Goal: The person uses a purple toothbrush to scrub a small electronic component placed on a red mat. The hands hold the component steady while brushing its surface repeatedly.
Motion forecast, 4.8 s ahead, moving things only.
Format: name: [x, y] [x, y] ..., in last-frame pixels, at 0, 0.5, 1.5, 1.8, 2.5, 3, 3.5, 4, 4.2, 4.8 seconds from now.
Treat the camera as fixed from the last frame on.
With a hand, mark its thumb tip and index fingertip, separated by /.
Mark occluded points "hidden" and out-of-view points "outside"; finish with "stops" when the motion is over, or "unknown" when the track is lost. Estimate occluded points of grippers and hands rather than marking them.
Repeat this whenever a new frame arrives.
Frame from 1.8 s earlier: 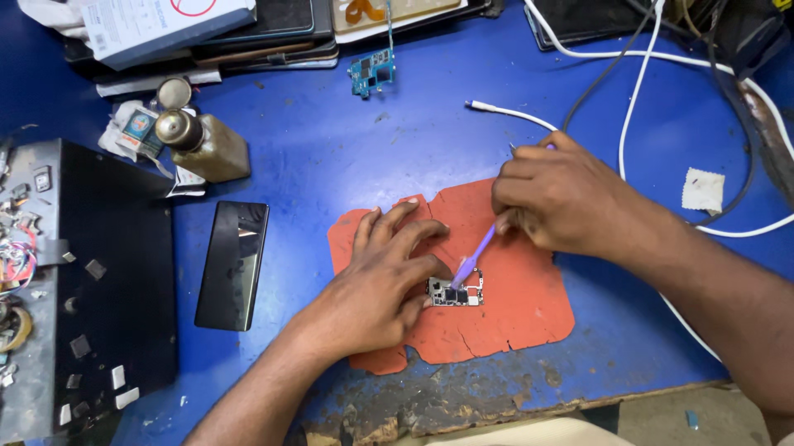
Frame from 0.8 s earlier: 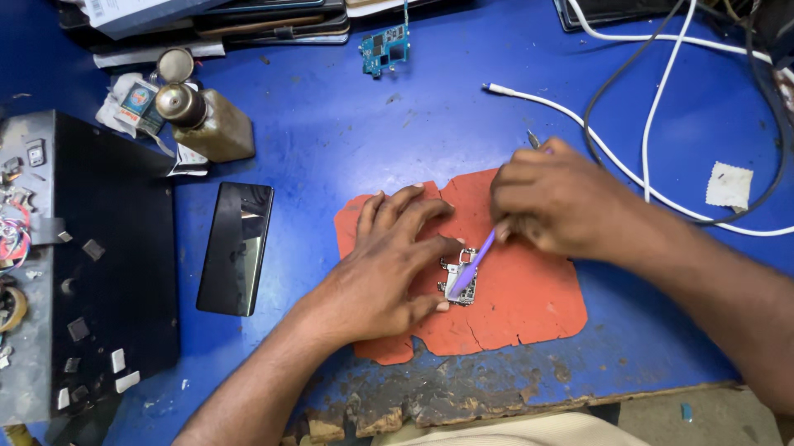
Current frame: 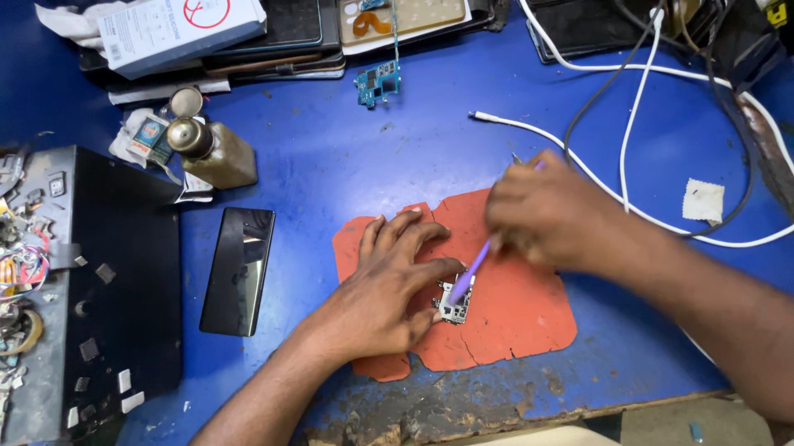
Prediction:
purple toothbrush: [478, 263] [480, 260] [487, 245] [486, 245] [480, 256] [480, 261] [467, 283] [481, 254] stops
right hand: [501, 243]/[498, 241] [509, 249]/[505, 247] [506, 231]/[503, 231] [504, 233]/[505, 229] [522, 247]/[503, 241] [519, 244]/[501, 242] [505, 249]/[501, 245] [513, 243]/[498, 237] stops

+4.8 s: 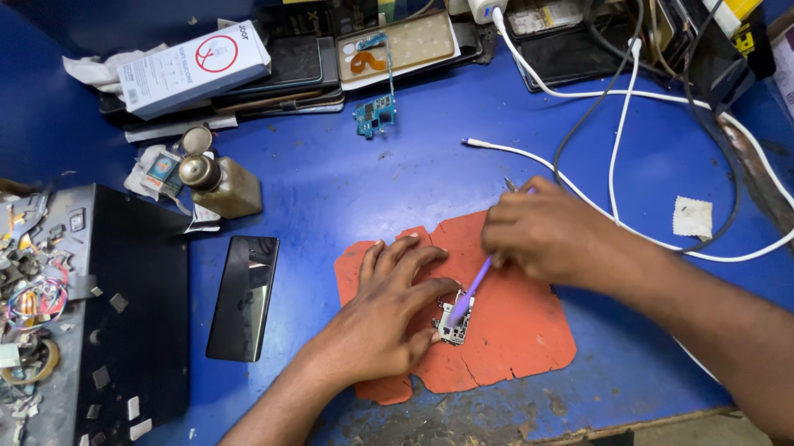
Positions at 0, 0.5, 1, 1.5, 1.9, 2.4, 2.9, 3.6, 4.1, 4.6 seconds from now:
purple toothbrush: [478, 280] [469, 301] [479, 276] [477, 286] [480, 278] [480, 276] [469, 301] [479, 281] [471, 300] [483, 269]

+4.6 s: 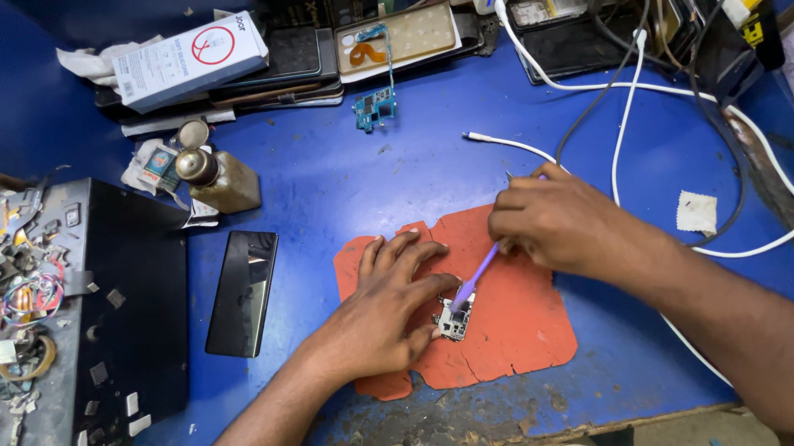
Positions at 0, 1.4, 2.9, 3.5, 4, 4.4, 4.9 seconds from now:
purple toothbrush: [484, 265] [472, 298] [472, 298] [474, 289] [484, 266] [473, 291] [483, 269]
right hand: [504, 255]/[501, 249] [501, 269]/[498, 265] [503, 267]/[501, 265] [506, 265]/[499, 262] [505, 253]/[501, 251] [508, 264]/[503, 265] [508, 259]/[502, 253]

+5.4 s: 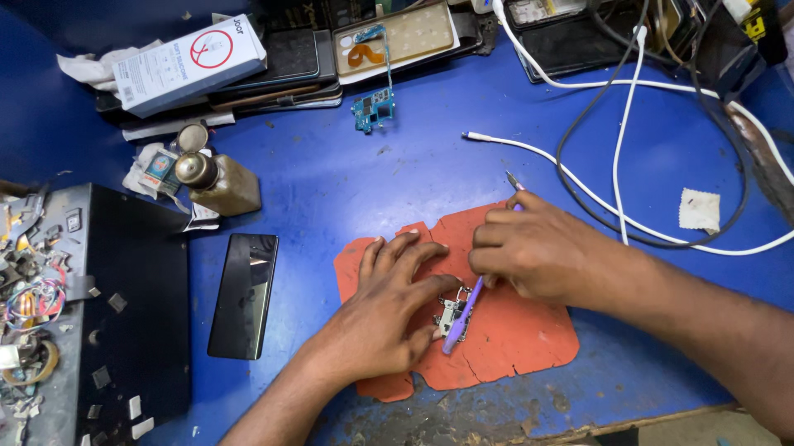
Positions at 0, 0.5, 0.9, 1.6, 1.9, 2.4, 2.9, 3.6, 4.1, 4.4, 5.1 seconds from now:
purple toothbrush: [471, 301] [479, 278] [472, 300] [475, 293] [473, 300] [479, 277] [479, 283] [484, 267] [474, 292] [476, 287] [482, 273]

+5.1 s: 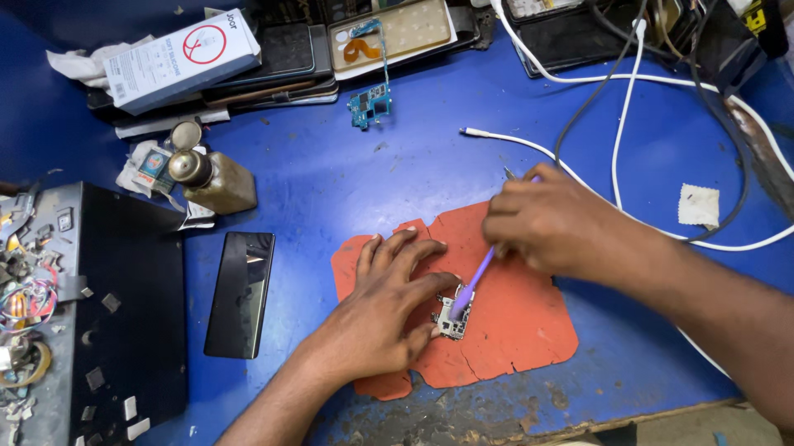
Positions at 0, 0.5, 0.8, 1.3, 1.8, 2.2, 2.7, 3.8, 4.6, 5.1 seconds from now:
purple toothbrush: [480, 270] [471, 296] [474, 295] [482, 275] [478, 274] [475, 274] [478, 270] [470, 299] [484, 268] [476, 290]

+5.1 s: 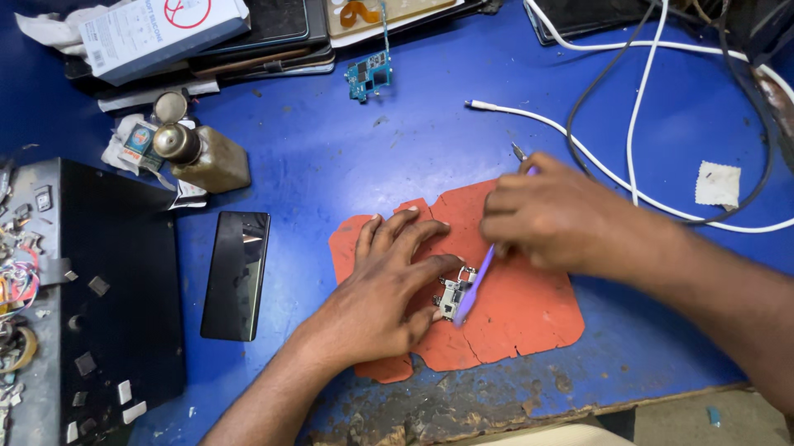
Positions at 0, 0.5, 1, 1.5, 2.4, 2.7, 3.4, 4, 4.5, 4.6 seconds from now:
purple toothbrush: [480, 273] [477, 265] [487, 243] [470, 280] [470, 281] [469, 285] [471, 281] [471, 281] [485, 249] [472, 277]
right hand: [520, 242]/[508, 243] [519, 242]/[506, 241] [514, 234]/[507, 228] [513, 246]/[497, 244] [514, 247]/[503, 243] [507, 256]/[490, 249] [509, 249]/[498, 248] [524, 250]/[500, 244] [517, 230]/[505, 228] [514, 251]/[501, 249]

